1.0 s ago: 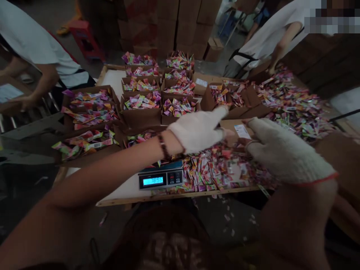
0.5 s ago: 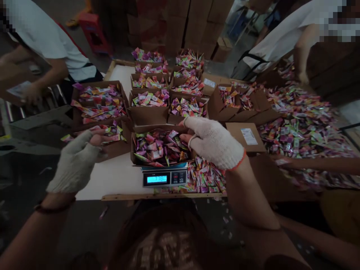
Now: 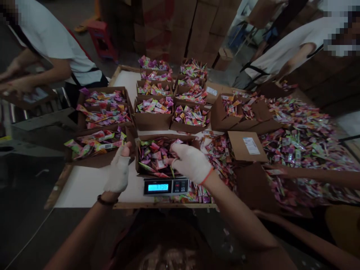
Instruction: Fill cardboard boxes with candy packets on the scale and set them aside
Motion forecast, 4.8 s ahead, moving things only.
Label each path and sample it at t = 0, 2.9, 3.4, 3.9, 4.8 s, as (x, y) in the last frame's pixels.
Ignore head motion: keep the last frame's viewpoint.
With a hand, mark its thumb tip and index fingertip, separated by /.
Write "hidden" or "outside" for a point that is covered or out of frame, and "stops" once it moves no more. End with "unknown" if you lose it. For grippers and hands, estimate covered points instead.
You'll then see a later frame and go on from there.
cardboard box of candy packets: hidden (262, 201) (214, 158) (183, 163) (173, 153)
right hand: (169, 159)/(171, 156) (267, 226)/(254, 211) (209, 178)/(201, 176) (200, 156)/(190, 145) (191, 147)/(183, 144)

